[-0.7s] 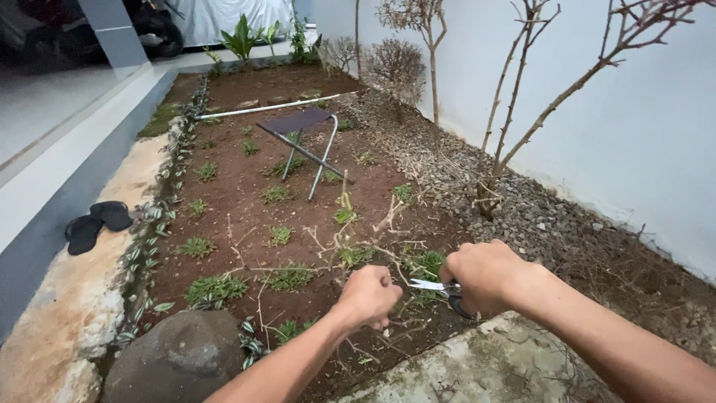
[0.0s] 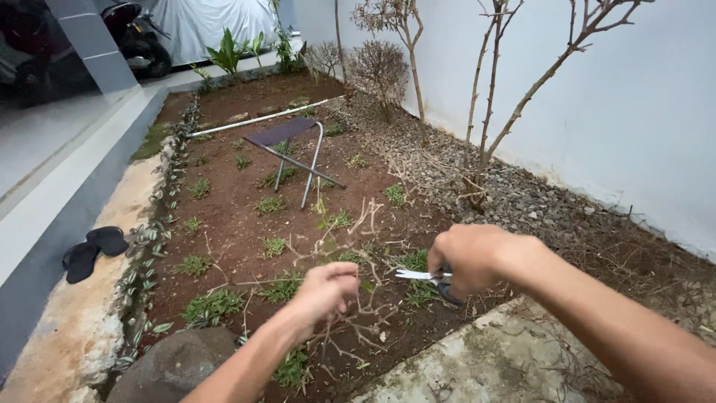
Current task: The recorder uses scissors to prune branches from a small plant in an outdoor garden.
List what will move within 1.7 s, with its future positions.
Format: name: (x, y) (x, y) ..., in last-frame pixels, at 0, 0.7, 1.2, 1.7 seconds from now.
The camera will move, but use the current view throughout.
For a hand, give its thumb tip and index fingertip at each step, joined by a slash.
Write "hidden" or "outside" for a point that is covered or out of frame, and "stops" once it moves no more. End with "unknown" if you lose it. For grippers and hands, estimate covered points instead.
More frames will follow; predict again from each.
black-handled scissors: (433, 280) (431, 251) (402, 226) (404, 202)
thin branch with small green leaves: (333, 241) (299, 234) hidden hidden
left hand: (355, 291)/(357, 270) (300, 264)/(316, 257) (314, 281)/(317, 284) (411, 181)/(427, 199)
right hand: (461, 290)/(443, 284) (452, 270)/(433, 257) (418, 251)/(403, 231) (416, 234)/(407, 213)

